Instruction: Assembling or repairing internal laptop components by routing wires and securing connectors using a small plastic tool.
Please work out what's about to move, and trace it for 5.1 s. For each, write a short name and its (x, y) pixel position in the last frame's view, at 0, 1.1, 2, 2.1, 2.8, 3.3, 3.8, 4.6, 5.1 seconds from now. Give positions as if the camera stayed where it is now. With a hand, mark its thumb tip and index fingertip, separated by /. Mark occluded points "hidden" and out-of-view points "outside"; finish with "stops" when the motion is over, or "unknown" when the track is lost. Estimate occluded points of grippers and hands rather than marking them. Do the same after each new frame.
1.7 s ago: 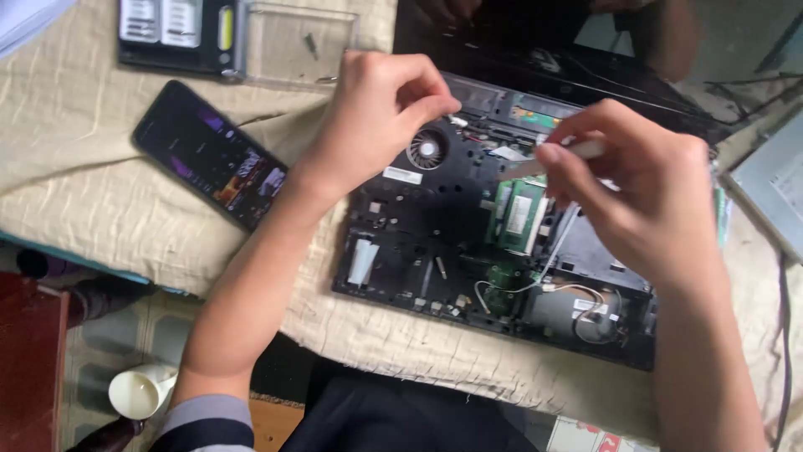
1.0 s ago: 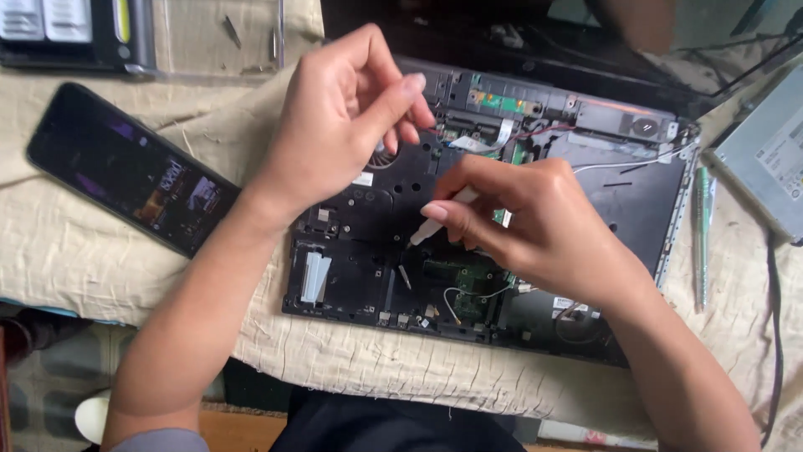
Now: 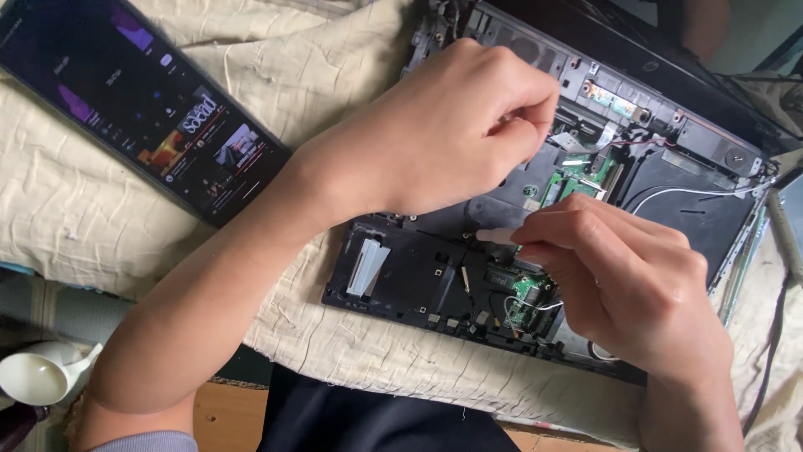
white pen-shaped screwdriver handle: (514, 236) (625, 175) (705, 157) (704, 165) (686, 167) (722, 175) (715, 152) (544, 259) hidden
left hand: (524, 117)/(510, 160) (521, 7)/(470, 55) outside outside outside (635, 64)/(629, 49) (634, 99)/(628, 85) (460, 252)/(486, 228) (488, 271)/(498, 243)
right hand: (532, 235)/(530, 241) (630, 180)/(632, 149) (726, 145)/(701, 137) (720, 153)/(699, 146) (705, 149)/(688, 157) (699, 202)/(745, 143) (692, 174)/(720, 126) (510, 265)/(545, 263) (476, 248)/(521, 250)

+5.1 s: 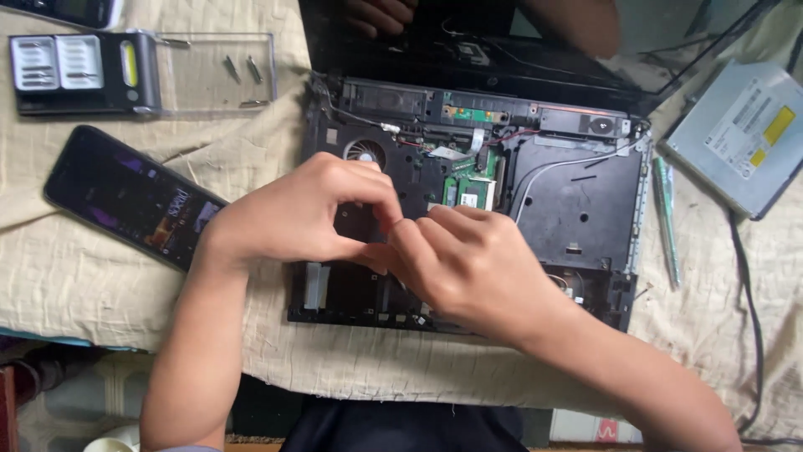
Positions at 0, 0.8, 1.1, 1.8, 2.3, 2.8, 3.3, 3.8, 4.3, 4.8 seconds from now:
left hand: (395, 262)/(394, 238) (403, 264)/(393, 240) (395, 241)/(402, 243) (396, 262)/(417, 246) (398, 245)/(384, 250) (403, 258)/(385, 245) (401, 279)/(405, 243) (400, 247)/(372, 252) (411, 262)/(379, 256) (406, 267)/(401, 250)
right hand: (374, 245)/(407, 238) (387, 234)/(416, 248) (391, 252)/(398, 248) (402, 235)/(420, 253) (395, 237)/(401, 240) (369, 235)/(429, 259) (396, 237)/(416, 238) (394, 238)/(412, 233) (373, 244)/(435, 254) (378, 257)/(427, 245)

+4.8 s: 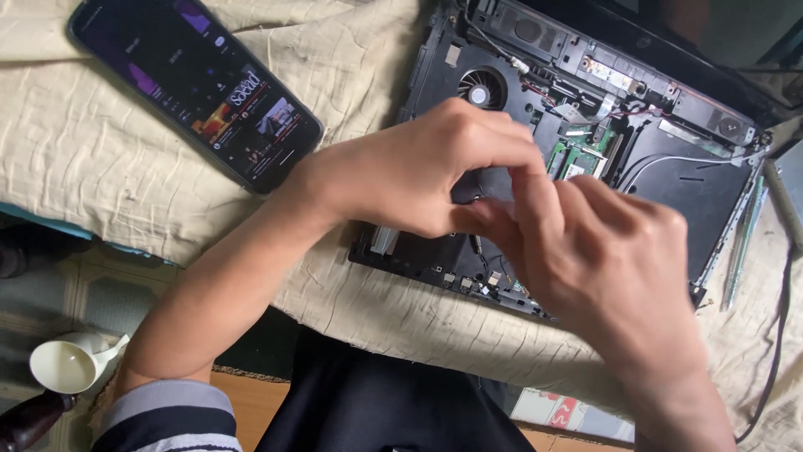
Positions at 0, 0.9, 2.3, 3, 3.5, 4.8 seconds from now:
white pen-shaped screwdriver handle: hidden (532, 199) hidden hidden (470, 140) hidden
left hand: (508, 229)/(513, 209) (453, 177)/(518, 221) (470, 159)/(480, 152) (477, 168)/(478, 130) (482, 174)/(486, 141) (430, 143)/(443, 166)
right hand: (472, 212)/(533, 210) (515, 199)/(546, 233) (472, 134)/(521, 160) (435, 134)/(502, 151) (465, 129)/(504, 153) (468, 134)/(481, 133)

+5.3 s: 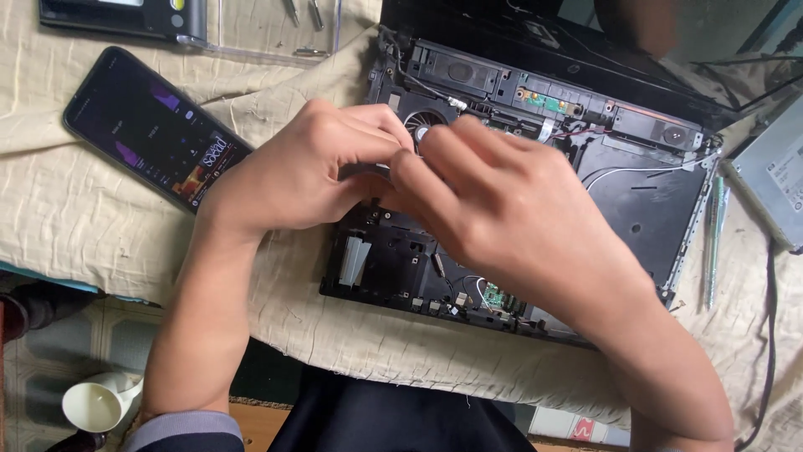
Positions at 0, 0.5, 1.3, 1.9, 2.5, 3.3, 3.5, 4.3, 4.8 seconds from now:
left hand: (397, 187)/(406, 188) (405, 185)/(373, 195) (407, 176)/(360, 183) (424, 204)/(449, 132) (418, 216)/(458, 168) (459, 208)/(380, 214) (460, 227)/(383, 214) (445, 182)/(375, 215) (389, 190)/(357, 244)
right hand: (385, 181)/(424, 179) (383, 171)/(432, 196) (384, 167)/(429, 185) (438, 162)/(428, 175) (432, 199)/(441, 200) (504, 165)/(571, 175) (513, 154)/(606, 169) (515, 169)/(599, 182) (502, 164)/(594, 171)

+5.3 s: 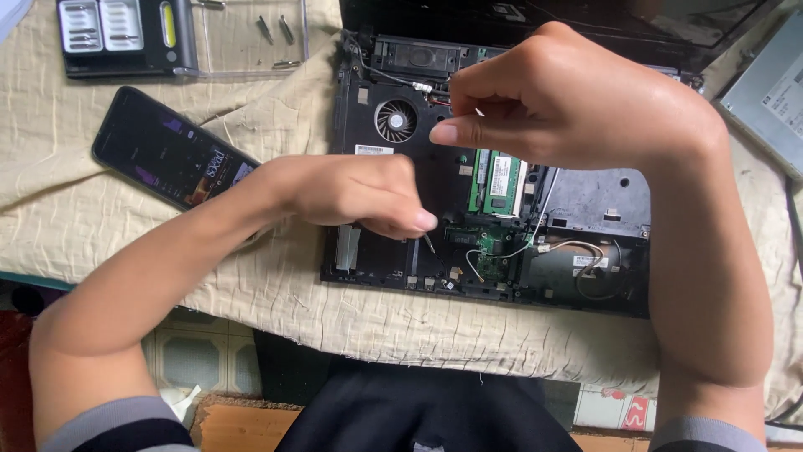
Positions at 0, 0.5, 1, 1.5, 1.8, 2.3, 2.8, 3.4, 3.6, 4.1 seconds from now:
left hand: (424, 220)/(356, 219) (411, 142)/(438, 174) (428, 230)/(455, 88) (400, 236)/(417, 124) (365, 204)/(351, 202) (367, 228)/(371, 183) (368, 211)/(380, 204) (367, 212)/(370, 214) (370, 218)/(362, 201) (352, 213)/(355, 224)
right hand: (440, 138)/(496, 141) (383, 190)/(416, 178) (376, 212)/(393, 204) (388, 188)/(387, 203) (348, 190)/(365, 193) (343, 193)/(367, 186) (357, 217)/(377, 220) (356, 228)/(375, 228) (345, 207)/(373, 206) (353, 223)/(380, 215)

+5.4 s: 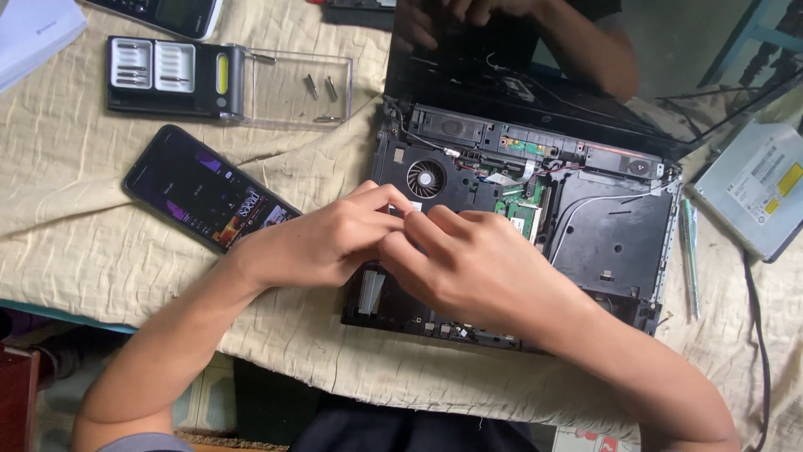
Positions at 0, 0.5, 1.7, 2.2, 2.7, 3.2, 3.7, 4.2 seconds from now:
white pen-shaped screwdriver handle: hidden (406, 251) hidden hidden hidden (532, 210) (667, 209) (643, 212)
left hand: (391, 248)/(398, 259) (405, 251)/(395, 247) (399, 248)/(394, 260) (405, 272)/(397, 253) (409, 265)/(419, 243) (381, 231)/(358, 251) (295, 96)/(277, 138) (252, 102)/(255, 119)
right hand: (387, 253)/(412, 252) (387, 260)/(425, 253) (393, 259)/(411, 265) (427, 264)/(417, 279) (397, 255)/(430, 266) (554, 209)/(562, 247) (700, 199)/(695, 249) (670, 206)/(656, 226)

